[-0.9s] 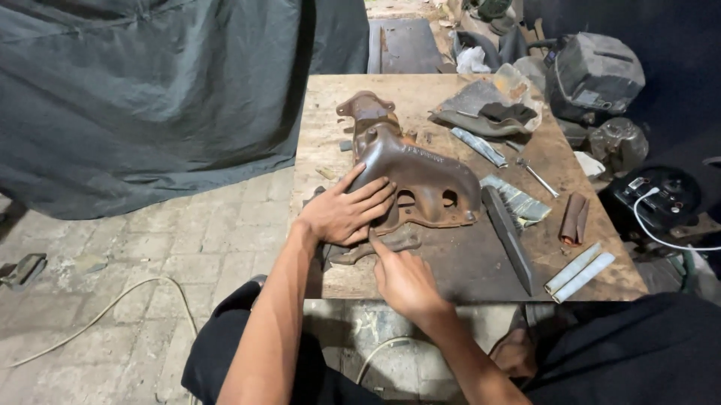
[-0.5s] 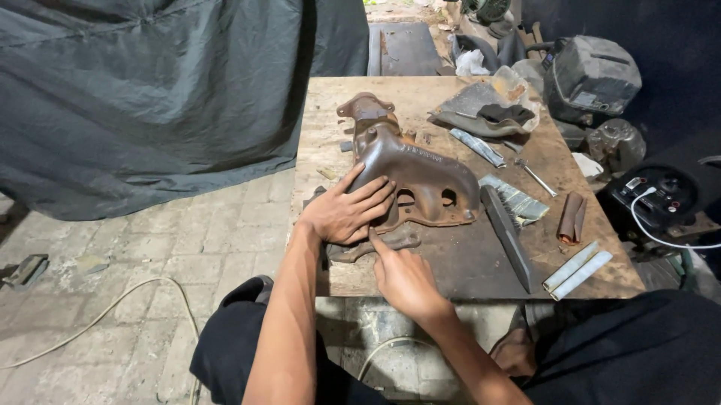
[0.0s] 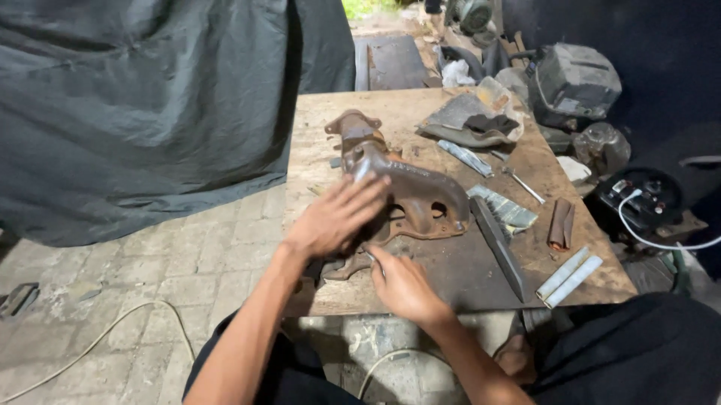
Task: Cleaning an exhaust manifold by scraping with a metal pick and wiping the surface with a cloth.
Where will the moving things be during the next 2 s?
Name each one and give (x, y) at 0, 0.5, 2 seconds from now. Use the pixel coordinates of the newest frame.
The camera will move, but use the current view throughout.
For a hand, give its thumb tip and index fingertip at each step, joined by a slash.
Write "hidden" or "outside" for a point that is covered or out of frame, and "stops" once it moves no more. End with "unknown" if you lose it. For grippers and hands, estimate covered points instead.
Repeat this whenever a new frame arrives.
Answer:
left hand: (357, 222)/(383, 199) (367, 203)/(341, 162) (297, 213)/(305, 199)

